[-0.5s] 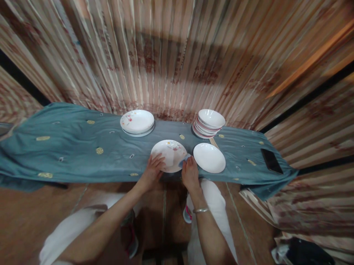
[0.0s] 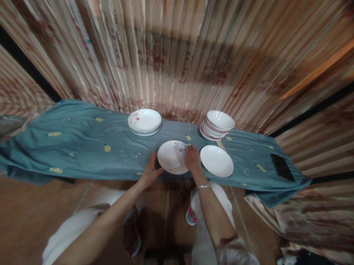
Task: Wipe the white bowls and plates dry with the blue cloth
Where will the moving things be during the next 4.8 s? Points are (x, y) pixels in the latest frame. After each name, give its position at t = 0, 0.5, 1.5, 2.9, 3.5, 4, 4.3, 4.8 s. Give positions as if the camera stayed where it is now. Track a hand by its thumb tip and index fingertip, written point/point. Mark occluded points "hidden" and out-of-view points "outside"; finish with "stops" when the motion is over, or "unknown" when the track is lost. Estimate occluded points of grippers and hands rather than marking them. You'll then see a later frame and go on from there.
white floral plate: (174, 157) (175, 157) (176, 157) (184, 155) (217, 156) (219, 158) stops
blue cloth: (185, 152) (172, 145) (168, 165) (200, 188) (226, 187) (227, 188) stops
left hand: (163, 169)/(157, 151) (158, 167)/(157, 152) (155, 163)/(153, 154) (170, 154)/(166, 149) (203, 154)/(200, 148) (204, 154)/(203, 149) (203, 155)/(203, 149) (203, 154)/(197, 146)
right hand: (188, 151)/(185, 150) (171, 145)/(169, 144) (163, 174)/(157, 174) (204, 167)/(197, 163) (236, 170)/(230, 168) (236, 170)/(230, 167) (234, 171)/(229, 168) (238, 172)/(234, 167)

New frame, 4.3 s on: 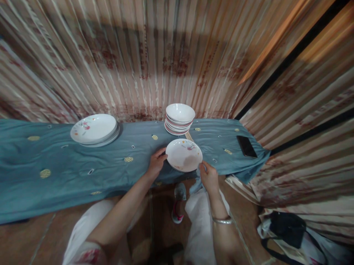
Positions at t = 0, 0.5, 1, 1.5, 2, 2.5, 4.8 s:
blue cloth: (196, 183) (196, 183) (152, 171) (125, 175) (120, 172) (101, 181) (106, 164)
white floral plate: (93, 128) (93, 128) (93, 128) (93, 128) (93, 128) (93, 128) (83, 134)
left hand: (168, 155)/(167, 149) (168, 154)/(163, 146) (147, 162)/(150, 156) (117, 162)/(118, 162) (116, 169)/(113, 171) (106, 167)/(105, 169) (80, 144)/(63, 134)
right hand: (200, 164)/(197, 161) (202, 165)/(200, 160) (149, 159)/(143, 158) (129, 150)/(128, 153) (130, 159)/(128, 160) (104, 172)/(108, 157) (103, 153)/(109, 138)

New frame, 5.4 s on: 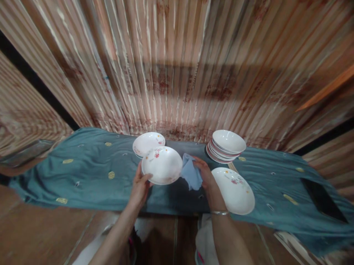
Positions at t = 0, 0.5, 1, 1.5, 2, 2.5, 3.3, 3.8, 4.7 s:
blue cloth: (191, 172) (182, 167) (188, 169) (184, 165) (170, 165) (165, 172) (171, 189) (183, 188) (192, 170)
white floral plate: (161, 165) (177, 179) stops
left hand: (153, 174)/(144, 159) (165, 183)/(163, 168) (161, 178)/(161, 173) (162, 178)/(162, 174) (160, 178)/(163, 173) (158, 178)/(161, 177) (163, 180)/(164, 173) stops
right hand: (190, 161)/(186, 158) (184, 169)/(182, 162) (186, 177)/(180, 169) (178, 171)/(174, 161) (168, 174)/(163, 165) (166, 183)/(157, 177) (175, 195)/(168, 198) (185, 191)/(183, 196) (188, 176)/(185, 177)

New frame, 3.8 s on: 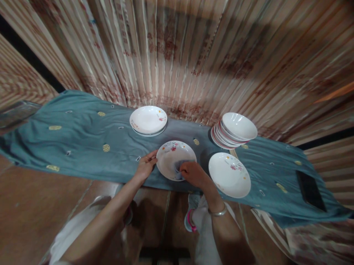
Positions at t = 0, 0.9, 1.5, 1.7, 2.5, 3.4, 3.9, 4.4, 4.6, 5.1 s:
blue cloth: (181, 168) (192, 152) (184, 146) (180, 146) (175, 161) (192, 155) (195, 146) (185, 141) (183, 140) (177, 140)
right hand: (183, 171)/(179, 176) (187, 157)/(183, 157) (178, 157)/(172, 150) (175, 157)/(169, 151) (175, 170)/(166, 171) (188, 162)/(186, 166) (191, 154)/(184, 152) (184, 149)/(180, 141) (181, 149)/(178, 140) (172, 150)/(167, 142)

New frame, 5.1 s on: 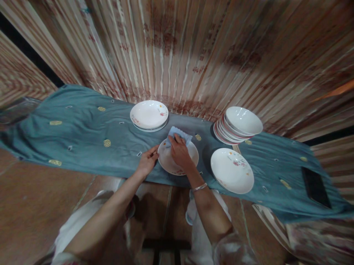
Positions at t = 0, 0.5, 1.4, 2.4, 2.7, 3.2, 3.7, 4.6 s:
blue cloth: (178, 135) (167, 139) (162, 153) (180, 167) (187, 163) (193, 150) (190, 143) (177, 137)
left hand: (162, 153)/(164, 147) (157, 151)/(160, 145) (155, 146)/(157, 144) (161, 153)/(160, 143) (161, 153)/(160, 143) (163, 153)/(162, 145) stops
right hand: (173, 146)/(168, 137) (165, 151)/(157, 145) (163, 168)/(154, 168) (188, 176)/(180, 180) (196, 171)/(189, 175) (200, 158)/(191, 158) (197, 152)/(191, 147) (179, 142)/(172, 137)

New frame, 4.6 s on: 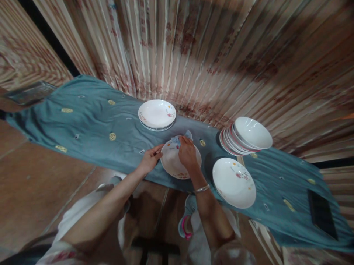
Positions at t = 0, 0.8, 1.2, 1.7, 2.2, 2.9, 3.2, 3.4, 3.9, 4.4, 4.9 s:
blue cloth: (181, 139) (164, 150) (164, 161) (185, 165) (186, 146) (168, 153) (170, 159) (176, 163) (187, 159) (187, 150) (177, 146)
left hand: (166, 154)/(167, 146) (159, 147)/(161, 143) (163, 151)/(163, 143) (166, 152)/(167, 146) stops
right hand: (183, 145)/(176, 138) (165, 161)/(158, 152) (170, 170)/(162, 168) (187, 170)/(186, 175) (186, 154)/(183, 153) (170, 164)/(162, 163) (174, 170)/(167, 170) (179, 170)/(173, 173) (189, 163)/(186, 166) (189, 160)/(183, 158) (178, 159)/(172, 152)

